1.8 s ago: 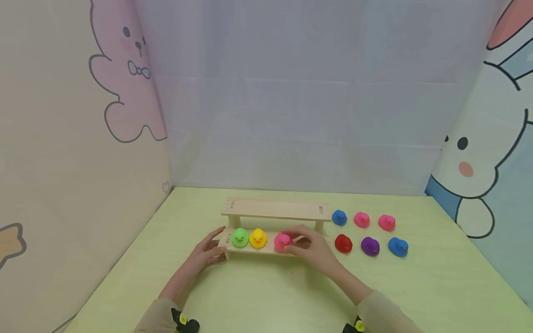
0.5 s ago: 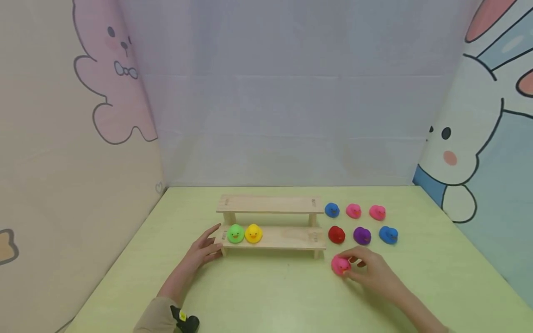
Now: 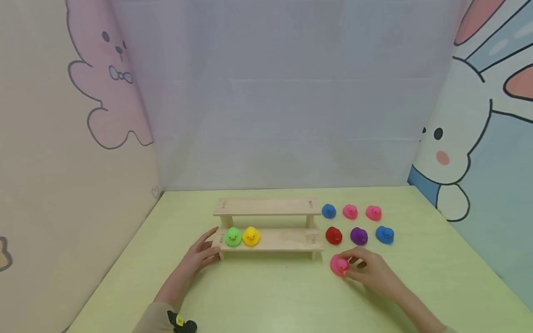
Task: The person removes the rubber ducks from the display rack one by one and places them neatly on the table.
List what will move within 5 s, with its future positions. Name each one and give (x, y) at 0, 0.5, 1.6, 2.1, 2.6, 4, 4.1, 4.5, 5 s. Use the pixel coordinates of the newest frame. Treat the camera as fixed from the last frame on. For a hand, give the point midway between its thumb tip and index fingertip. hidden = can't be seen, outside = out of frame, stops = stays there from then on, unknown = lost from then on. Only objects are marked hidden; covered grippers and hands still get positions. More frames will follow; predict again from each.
right hand: (339, 264) (338, 265) (306, 237) (261, 231) (248, 235) stops

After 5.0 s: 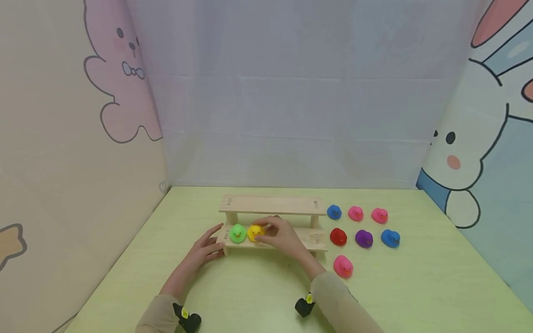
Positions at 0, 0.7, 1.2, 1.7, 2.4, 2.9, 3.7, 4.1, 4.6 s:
yellow rubber duck: (256, 233) (255, 234) (264, 239) (286, 241) (333, 243) (356, 247) (371, 263) (372, 267) (372, 268)
right hand: (252, 231) (251, 232) (260, 237) (284, 240) (335, 245) (357, 249) (370, 265) stops

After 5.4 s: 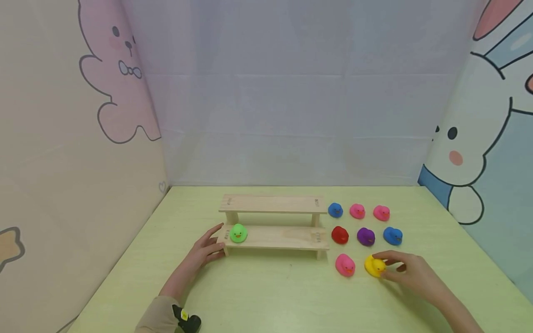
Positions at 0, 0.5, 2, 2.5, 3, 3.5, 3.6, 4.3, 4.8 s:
right hand: (375, 266) (374, 265) (331, 237) (291, 228) (256, 227) (237, 229) stops

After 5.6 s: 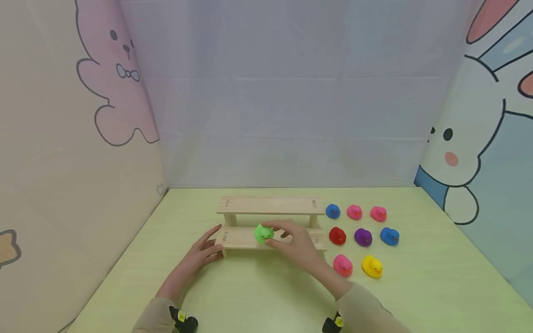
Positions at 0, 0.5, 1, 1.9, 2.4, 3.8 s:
green rubber duck: (264, 234) (304, 236) (355, 240) (402, 246) (403, 255) (401, 266)
right hand: (262, 233) (304, 237) (355, 240) (403, 246) (403, 255) (401, 265)

